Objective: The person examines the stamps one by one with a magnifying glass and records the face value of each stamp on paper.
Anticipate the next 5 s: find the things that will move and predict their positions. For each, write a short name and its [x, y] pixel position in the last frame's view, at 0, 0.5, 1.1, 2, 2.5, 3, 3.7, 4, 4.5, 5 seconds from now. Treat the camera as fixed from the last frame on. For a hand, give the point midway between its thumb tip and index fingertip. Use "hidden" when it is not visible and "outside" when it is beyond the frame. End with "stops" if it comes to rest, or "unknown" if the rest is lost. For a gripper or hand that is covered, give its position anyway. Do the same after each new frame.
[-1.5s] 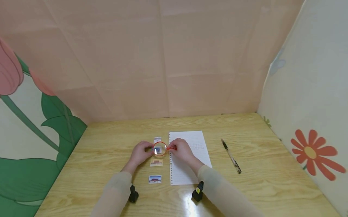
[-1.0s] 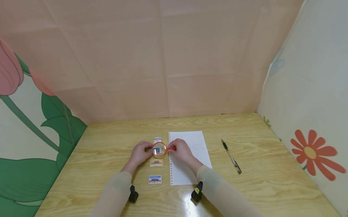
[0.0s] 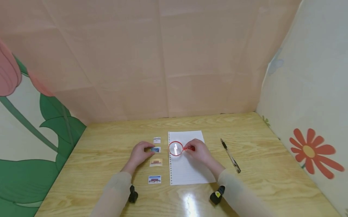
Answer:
red magnifying glass: [182, 148] [225, 145] [253, 148] [257, 151] stops
right hand: [192, 150] [234, 147] [261, 151] [266, 152] [258, 147] [238, 146] [231, 147] [231, 147] [232, 147] [226, 145]

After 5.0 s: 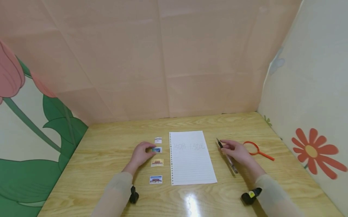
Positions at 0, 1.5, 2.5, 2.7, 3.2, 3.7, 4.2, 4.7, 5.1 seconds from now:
black pen: [227, 156] [207, 144] [190, 150] [190, 150] [189, 153] [191, 152] stops
left hand: [162, 150] [180, 167] [180, 170] stops
right hand: [227, 145] [201, 146] [186, 155] [186, 155] [186, 158] [187, 159] [188, 159] [189, 156] [190, 156]

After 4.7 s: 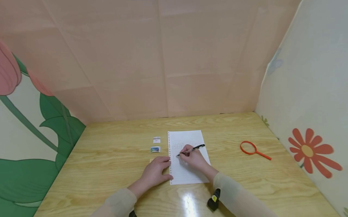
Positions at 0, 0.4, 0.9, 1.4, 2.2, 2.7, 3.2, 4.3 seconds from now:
black pen: [191, 150] [192, 151] [191, 155] [195, 150] [196, 153] [196, 150] [196, 150] [199, 150]
right hand: [187, 155] [188, 156] [188, 160] [191, 155] [192, 159] [192, 154] [191, 155] [196, 155]

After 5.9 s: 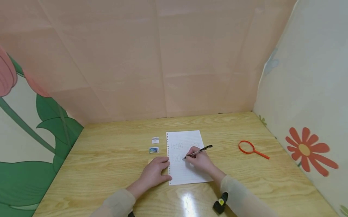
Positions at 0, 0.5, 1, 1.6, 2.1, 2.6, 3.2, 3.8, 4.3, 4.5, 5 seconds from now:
black pen: [197, 152] [198, 152] [202, 153] [204, 152] [214, 151] [221, 152] [224, 155] [225, 156] [229, 154] stops
right hand: [194, 158] [195, 158] [198, 159] [199, 156] [208, 152] [215, 150] [222, 146] [225, 144] [229, 142] stops

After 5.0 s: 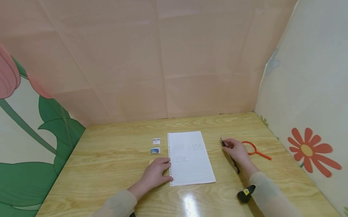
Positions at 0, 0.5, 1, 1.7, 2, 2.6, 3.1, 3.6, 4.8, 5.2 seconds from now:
red magnifying glass: [255, 151] [255, 151] [255, 151] [255, 151] [255, 151] [255, 151] [256, 151] [255, 151] [238, 146] [209, 148]
left hand: [178, 171] [178, 171] [178, 171] [178, 171] [178, 171] [178, 171] [178, 171] [178, 168] [163, 145] [161, 139]
right hand: [230, 145] [231, 145] [238, 145] [262, 149] [267, 150] [265, 153] [264, 152] [264, 153] [247, 148] [218, 150]

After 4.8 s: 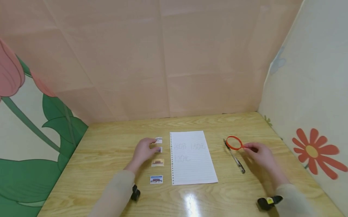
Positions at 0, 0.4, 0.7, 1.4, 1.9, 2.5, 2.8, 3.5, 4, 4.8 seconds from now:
red magnifying glass: [241, 146] [211, 148] [197, 145] [174, 138] [168, 139] [167, 139] [167, 140] [168, 139] [185, 138] [232, 143]
left hand: [165, 144] [163, 139] [164, 138] [163, 140] [162, 140] [162, 141] [162, 141] [162, 141] [163, 140] [178, 151]
right hand: [250, 148] [221, 150] [206, 147] [183, 140] [177, 139] [176, 140] [176, 141] [176, 141] [195, 139] [241, 145]

